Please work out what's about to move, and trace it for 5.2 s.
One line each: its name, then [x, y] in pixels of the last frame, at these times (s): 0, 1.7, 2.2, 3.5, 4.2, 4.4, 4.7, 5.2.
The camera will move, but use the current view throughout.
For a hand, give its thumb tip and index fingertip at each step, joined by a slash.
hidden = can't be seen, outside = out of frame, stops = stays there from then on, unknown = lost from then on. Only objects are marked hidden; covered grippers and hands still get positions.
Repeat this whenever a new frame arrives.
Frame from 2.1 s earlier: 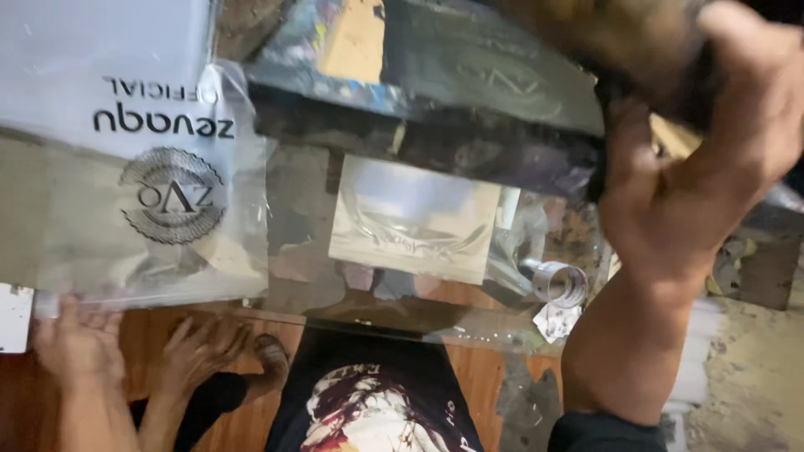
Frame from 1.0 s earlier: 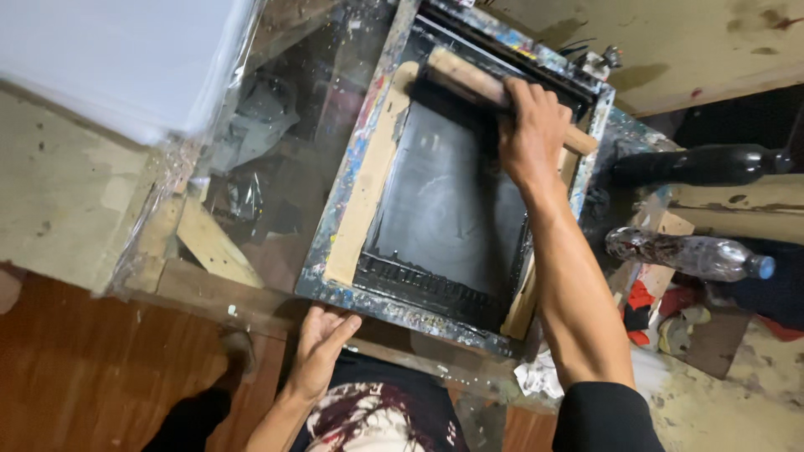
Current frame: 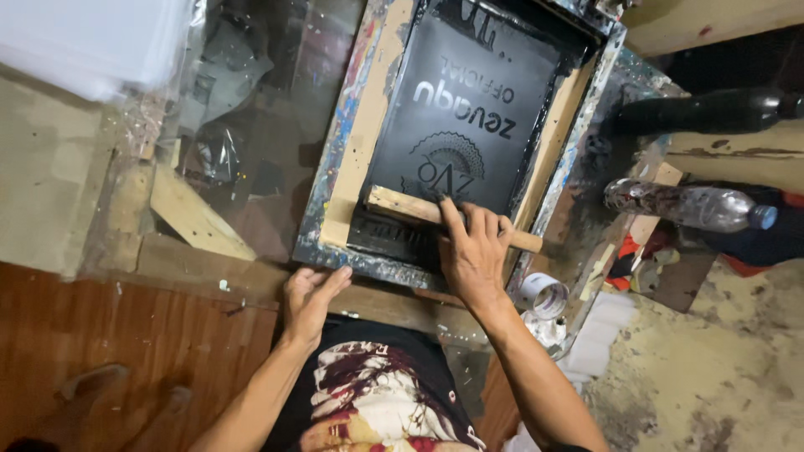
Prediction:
paint-stained screen printing frame: [462, 132] [596, 84] [603, 87] [565, 94] [481, 142] [471, 134] stops
wooden squeegee: [452, 220] hidden hidden hidden [496, 267] [471, 267] [482, 175] [469, 247]
clear plastic logo bag: hidden [449, 203] [470, 232] [149, 229] [89, 349] [89, 349] [89, 349] hidden
left hand: [351, 277]/[339, 271] [353, 237]/[334, 212] [362, 249]/[358, 233] outside [373, 328]/[352, 304] [364, 310]/[327, 300] [364, 304]/[329, 304] [346, 303]/[335, 281]
right hand: [447, 246]/[446, 207] outside outside [715, 222]/[678, 226] [513, 293]/[519, 260] [474, 279]/[466, 253] [482, 189]/[482, 154] [474, 270]/[468, 235]

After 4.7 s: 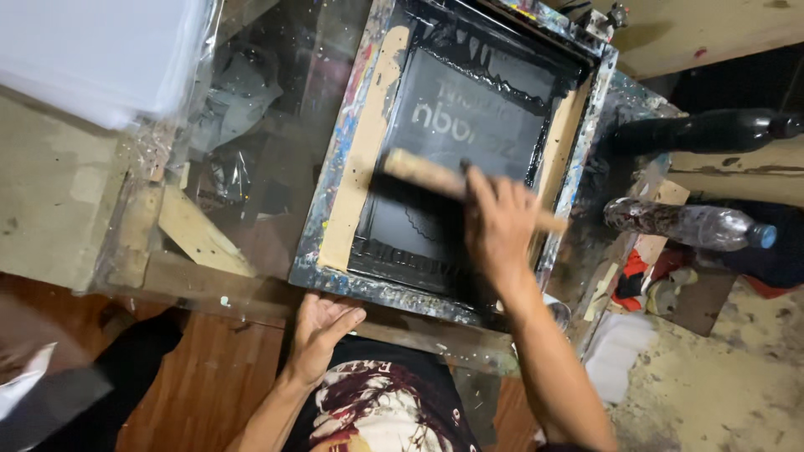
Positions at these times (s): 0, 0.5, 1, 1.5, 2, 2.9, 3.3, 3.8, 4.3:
paint-stained screen printing frame: [459, 151] [466, 153] [460, 155] [459, 160] [464, 155] [462, 157] [504, 165] [575, 138] [599, 130]
wooden squeegee: [471, 192] [462, 264] [472, 191] [494, 143] [448, 239] [492, 159] [681, 234] outside outside
clear plastic logo bag: [411, 247] [411, 247] [411, 247] [411, 247] [411, 247] [411, 247] [411, 247] [435, 198] [447, 211]
left hand: [360, 320]/[325, 321] [344, 320]/[333, 298] [348, 309]/[330, 316] [347, 301]/[332, 314] [349, 297]/[337, 288] [351, 317]/[311, 339] [378, 307]/[369, 248] [342, 261]/[331, 254] [342, 267]/[343, 265]
right hand: [472, 206]/[470, 172] [468, 287]/[459, 252] [472, 205]/[472, 172] [496, 167]/[498, 126] [440, 265]/[438, 227] [500, 189]/[506, 149] [726, 290]/[769, 271] outside outside

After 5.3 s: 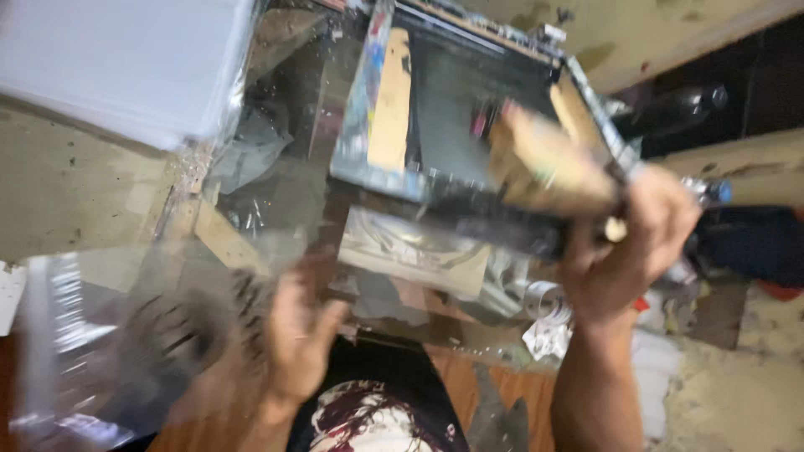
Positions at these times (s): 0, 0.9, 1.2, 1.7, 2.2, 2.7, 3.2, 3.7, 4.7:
paint-stained screen printing frame: [484, 119] [446, 166] [450, 158] [449, 154] [453, 158] [448, 146] [508, 92] [519, 73] [529, 94]
wooden squeegee: [565, 176] [476, 87] [455, 217] [450, 233] [468, 127] [479, 131] [689, 63] [745, 44] [726, 90]
clear plastic logo bag: [415, 249] hidden hidden hidden hidden hidden [427, 216] [433, 198] [303, 207]
left hand: [344, 307]/[329, 269] [376, 299]/[357, 305] [368, 300]/[356, 290] [368, 284]/[354, 285] [372, 294]/[366, 299] [383, 297]/[358, 324] [383, 244]/[358, 212] [358, 238]/[355, 236] [166, 209]/[178, 202]
right hand: [596, 208]/[629, 182] [476, 111]/[472, 74] [457, 239]/[446, 208] [445, 258]/[439, 221] [465, 160]/[462, 114] [484, 151]/[486, 124] [693, 124]/[770, 77] [733, 77]/[789, 29] [693, 114]/[766, 52]

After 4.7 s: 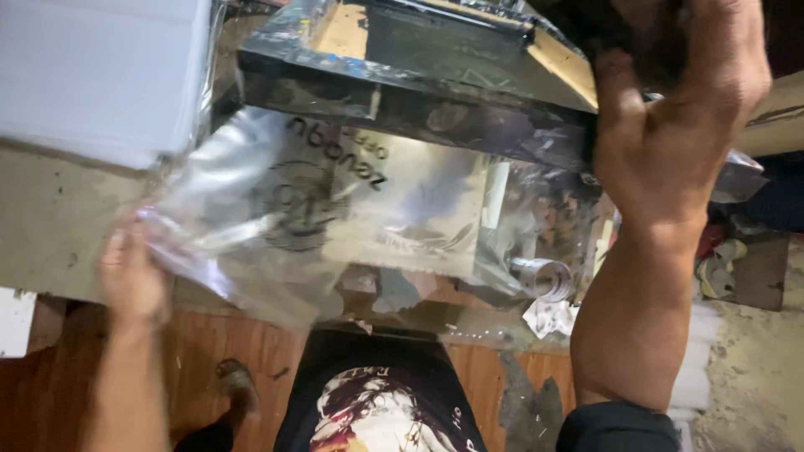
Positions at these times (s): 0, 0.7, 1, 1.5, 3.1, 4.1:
paint-stained screen printing frame: [440, 69] [412, 138] [427, 144] [428, 147] [492, 87] [432, 84]
wooden squeegee: [641, 31] [462, 211] [426, 231] [430, 174] hidden [593, 38]
clear plastic logo bag: [276, 213] [171, 226] [171, 226] hidden hidden hidden
clear plastic logo bag: [415, 207] hidden hidden hidden [401, 187] [327, 223]
left hand: [142, 232]/[155, 224] [364, 311]/[347, 273] [359, 298]/[352, 287] [352, 297]/[349, 301] [340, 256]/[329, 245] [205, 261]/[193, 258]
right hand: [615, 64]/outside [485, 233]/[489, 199] [431, 256]/[415, 223] [435, 201]/[422, 163] [658, 69]/[652, 70] [597, 82]/[631, 19]

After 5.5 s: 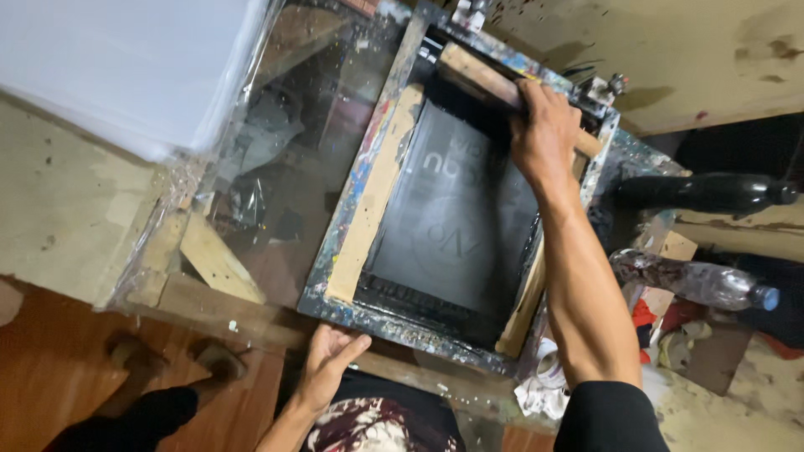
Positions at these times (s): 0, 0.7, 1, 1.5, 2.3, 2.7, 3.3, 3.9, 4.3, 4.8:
paint-stained screen printing frame: [462, 201] [471, 190] [467, 195] [468, 200] [497, 199] [547, 185] [542, 196] [535, 213] [497, 226] [472, 198]
wooden squeegee: [518, 100] [452, 293] [453, 285] [494, 161] [577, 320] hidden hidden [781, 254] [553, 321] [463, 312]
clear plastic logo bag: hidden hidden hidden hidden hidden [410, 294] [419, 296] [330, 284] [210, 375] [210, 375]
left hand: [365, 345]/[335, 351] [359, 328]/[353, 320] [363, 329]/[357, 325] [362, 339]/[364, 337] [404, 419]/[405, 345] [361, 303]/[336, 263] [370, 290]/[369, 283] [183, 280]/[175, 274] [293, 366]/[260, 314] [353, 340]/[342, 323]
right hand: [513, 127]/[518, 98] [450, 312]/[446, 283] [449, 310]/[444, 276] [493, 189]/[495, 146] [611, 361]/[644, 359] [743, 292]/[746, 310] unknown

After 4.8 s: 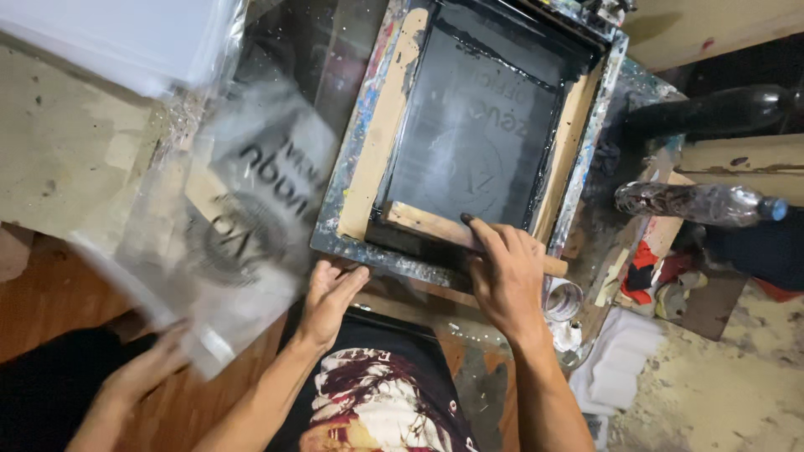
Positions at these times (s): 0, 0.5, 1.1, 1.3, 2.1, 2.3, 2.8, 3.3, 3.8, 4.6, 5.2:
paint-stained screen printing frame: [477, 136] [475, 136] [471, 140] [471, 136] [569, 90] [588, 69] [621, 66] [616, 116] [497, 132] [458, 143] [474, 137]
wooden squeegee: [475, 240] [457, 218] [510, 51] [519, 30] hidden hidden hidden outside [544, 239] [545, 9] [498, 128]
clear plastic logo bag: [510, 227] [510, 227] [510, 227] [510, 227] [510, 227] [488, 205] [504, 209] [350, 210] [191, 282] hidden hidden
left hand: [363, 284]/[351, 269] [358, 276]/[346, 267] [342, 277]/[339, 277] [342, 274]/[331, 284] [368, 253]/[332, 217] [369, 242]/[337, 209] [381, 223]/[390, 209] [236, 272]/[193, 251] [425, 305]/[405, 285] [381, 278]/[358, 292] [382, 279]/[357, 293]
right hand: [477, 267]/[472, 231] [452, 242]/[450, 207] [498, 84]/[513, 32] [508, 73]/[522, 5] outside outside outside outside [567, 271]/[589, 257] [541, 45]/outside [502, 159]/[494, 124]

